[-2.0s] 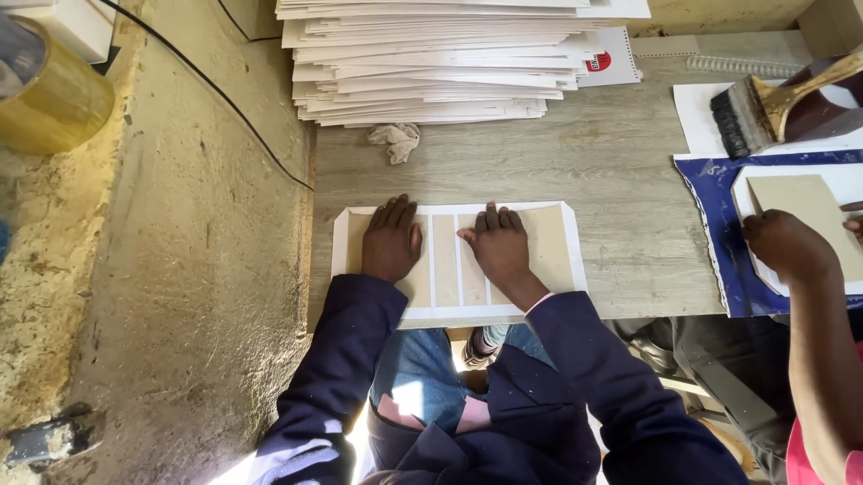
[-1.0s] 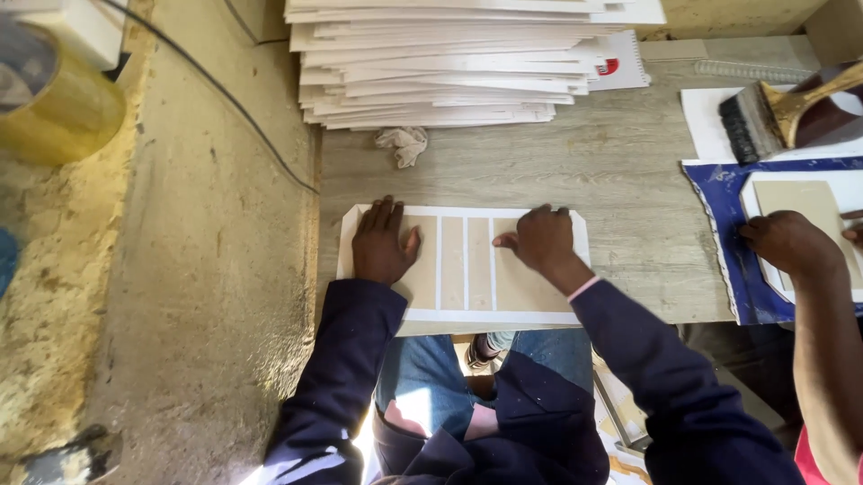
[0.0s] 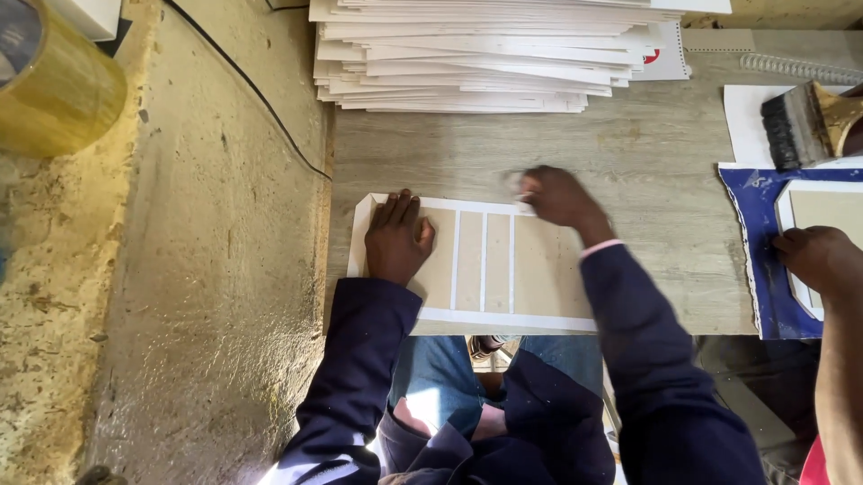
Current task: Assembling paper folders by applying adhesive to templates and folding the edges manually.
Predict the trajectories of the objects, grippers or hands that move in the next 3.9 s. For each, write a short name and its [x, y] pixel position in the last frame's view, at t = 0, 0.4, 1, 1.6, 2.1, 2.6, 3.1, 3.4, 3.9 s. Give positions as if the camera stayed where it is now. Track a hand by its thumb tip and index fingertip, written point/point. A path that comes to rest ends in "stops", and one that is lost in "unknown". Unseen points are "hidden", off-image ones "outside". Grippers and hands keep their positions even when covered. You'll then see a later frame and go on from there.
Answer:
white paper folder with cardboard panels: [483, 264] [480, 267] [496, 287] [488, 338] [490, 316] [506, 304] [507, 309] stops
crumpled white cloth: [518, 185] [419, 188] [452, 159] [495, 142] stops
left hand: [425, 220]/[418, 199] [425, 224]/[418, 207] [454, 342]/[439, 379] [379, 327]/[369, 320] [405, 276]/[364, 258] [420, 201]/[423, 192] [436, 192]/[436, 184] [434, 197]/[431, 188] [438, 212]/[440, 198]
right hand: [523, 197]/[527, 192] [424, 201]/[428, 194] [467, 191]/[483, 171] [513, 264]/[515, 258] [523, 223]/[515, 228] [547, 184]/[539, 178] [572, 185]/[569, 187] [572, 185]/[568, 192] [568, 192]/[564, 198]

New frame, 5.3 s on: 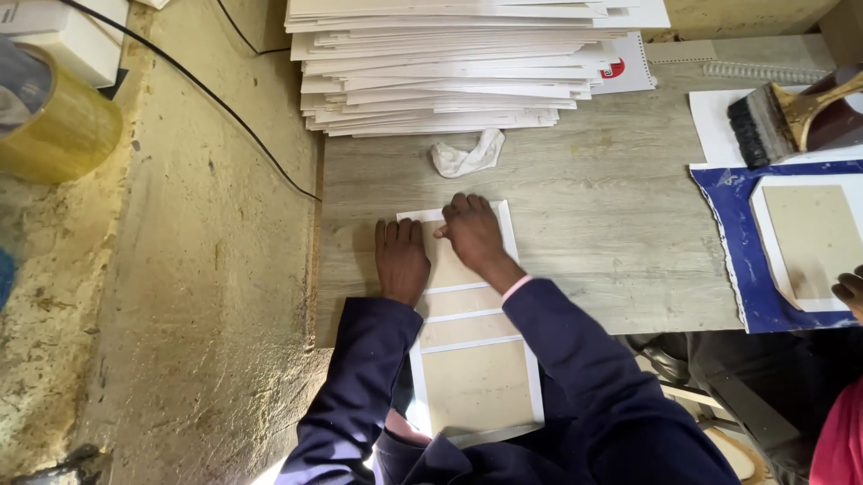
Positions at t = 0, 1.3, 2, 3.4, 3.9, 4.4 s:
crumpled white cloth: [467, 156] [465, 201] [470, 149] stops
left hand: [415, 240]/[417, 222] [417, 242]/[421, 232] [374, 238]/[379, 229] [402, 228]/[399, 216] [401, 229]/[397, 219] [392, 237]/[399, 227]
right hand: [439, 233]/[447, 211] [474, 217]/[476, 207] [407, 397]/[419, 396] [528, 199]/[528, 193] [532, 208]/[526, 211] [531, 208]/[523, 214]

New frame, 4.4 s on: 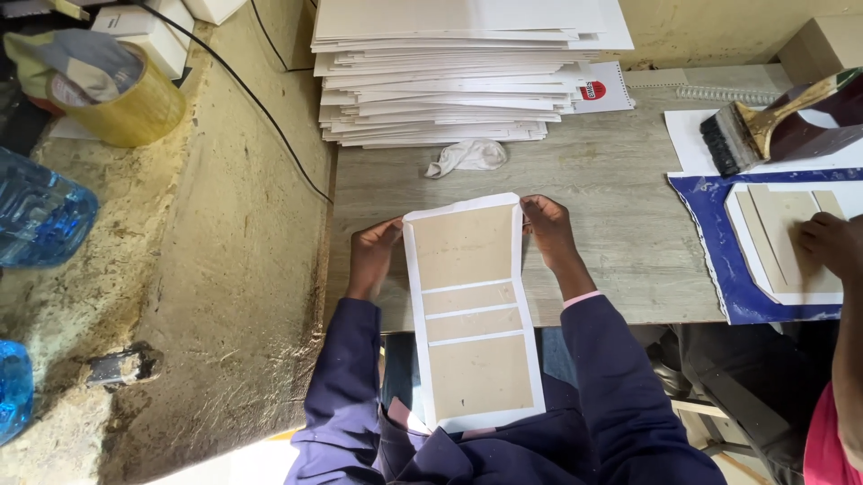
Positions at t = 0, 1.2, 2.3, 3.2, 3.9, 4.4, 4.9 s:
white paper folder with cardboard panels: [472, 311] [479, 304] [478, 308] [476, 303] [447, 282] [478, 231] [473, 233]
crumpled white cloth: [468, 158] [468, 158] [468, 158] [542, 207] [542, 207] [580, 194] [521, 237]
left hand: [398, 225]/[404, 217] [421, 220]/[426, 215] [437, 229]/[439, 216] [424, 278]/[417, 298] [424, 257]/[411, 239] [484, 291]/[493, 253] [456, 238]/[430, 218]
right hand: [523, 202]/[516, 208] [439, 231]/[448, 204] [460, 223]/[477, 212] [550, 214]/[552, 213] [546, 219]/[553, 214] [586, 195]/[584, 199] [493, 258]/[495, 259]

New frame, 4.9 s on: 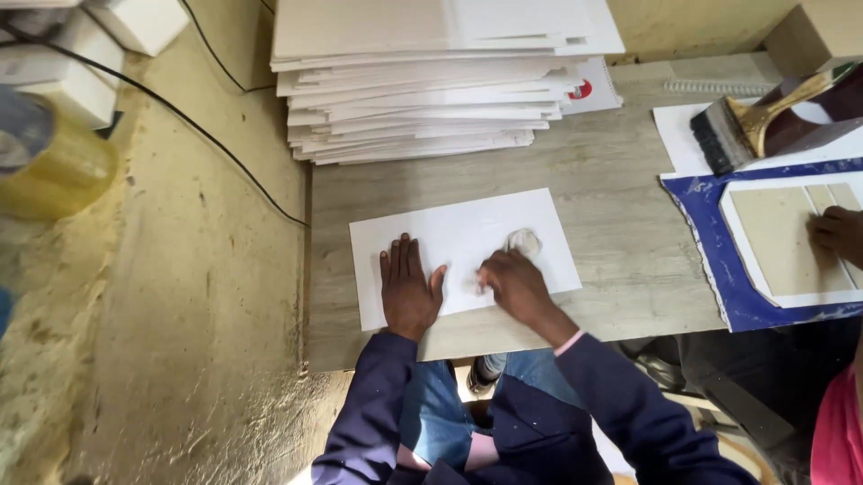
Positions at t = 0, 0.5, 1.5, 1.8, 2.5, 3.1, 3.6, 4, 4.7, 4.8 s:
crumpled white cloth: [512, 252] [502, 221] [496, 196] [504, 239] [482, 201] [469, 198] [467, 279] [444, 214] stops
left hand: [445, 263]/[416, 242] [443, 260]/[416, 241] [450, 265]/[421, 242] [445, 260]/[420, 241] [446, 261]/[420, 241] [435, 259]/[420, 242] [417, 262]/[405, 243] [410, 262]/[402, 243] stops
right hand: [485, 277]/[487, 277] [492, 232]/[496, 235] [482, 205]/[484, 210] [491, 249]/[494, 251] [470, 211]/[471, 214] [458, 205]/[458, 207] [453, 295]/[452, 298] [436, 225]/[439, 231] [436, 213]/[437, 217] [442, 218]/[445, 222]

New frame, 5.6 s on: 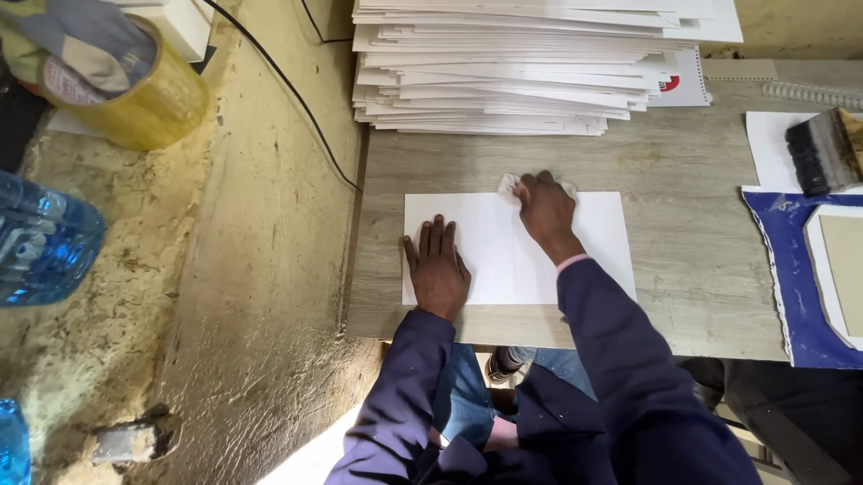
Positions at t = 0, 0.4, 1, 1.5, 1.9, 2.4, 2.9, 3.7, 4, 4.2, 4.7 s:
crumpled white cloth: [529, 189] [552, 265] [552, 289] [508, 204] [569, 189] [539, 262] [531, 205] [459, 192] [436, 216] [576, 206] [451, 339]
left hand: [455, 246]/[451, 222] [457, 248]/[455, 223] [457, 246]/[454, 223] [461, 256]/[464, 232] [459, 255]/[463, 234] [458, 256]/[464, 235] [456, 257]/[464, 236] [468, 268]/[483, 248] [464, 268]/[471, 254] [465, 262]/[474, 240] [441, 290]/[436, 269]
right hand: [524, 192]/[523, 196] [552, 272]/[549, 270] [544, 300]/[538, 301] [504, 210]/[501, 205] [562, 191]/[569, 193] [543, 270]/[538, 270] [526, 211]/[525, 206] [463, 195]/[459, 192] [435, 219]/[432, 216] [567, 210]/[575, 211] [451, 324]/[446, 323]

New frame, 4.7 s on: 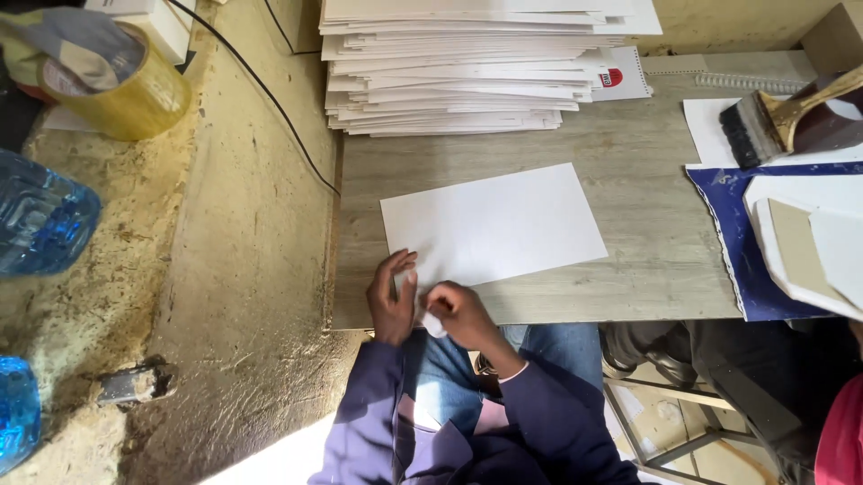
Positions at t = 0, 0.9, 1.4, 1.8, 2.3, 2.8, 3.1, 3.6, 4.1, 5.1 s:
white paper folder with cardboard panels: [492, 228] [490, 238] [536, 227] outside outside stops
crumpled white cloth: [433, 319] [368, 284] [373, 291] [378, 291] [378, 294] [379, 296] [377, 292] [430, 166] [438, 159] [438, 159]
white paper folder with cardboard panels: [812, 249] [812, 249] [812, 249] [812, 249] [812, 249] [620, 154] [620, 164] [553, 305] [513, 310] [496, 281]
left hand: [419, 271]/[413, 252] [354, 265]/[351, 254] [358, 266]/[354, 255] [362, 266]/[357, 256] [363, 269]/[358, 259] [365, 268]/[361, 258] [365, 266]/[361, 257] [437, 152]/[405, 135] [446, 346]/[446, 342] [402, 259]/[395, 248]
right hand: [432, 305]/[427, 304] [438, 334]/[451, 266] [553, 262]/[544, 251] outside [642, 116]/[659, 110] [663, 152]/[688, 162] [670, 174]/[674, 188] [622, 293]/[614, 291] [560, 280]/[549, 276] [617, 203]/[583, 217]

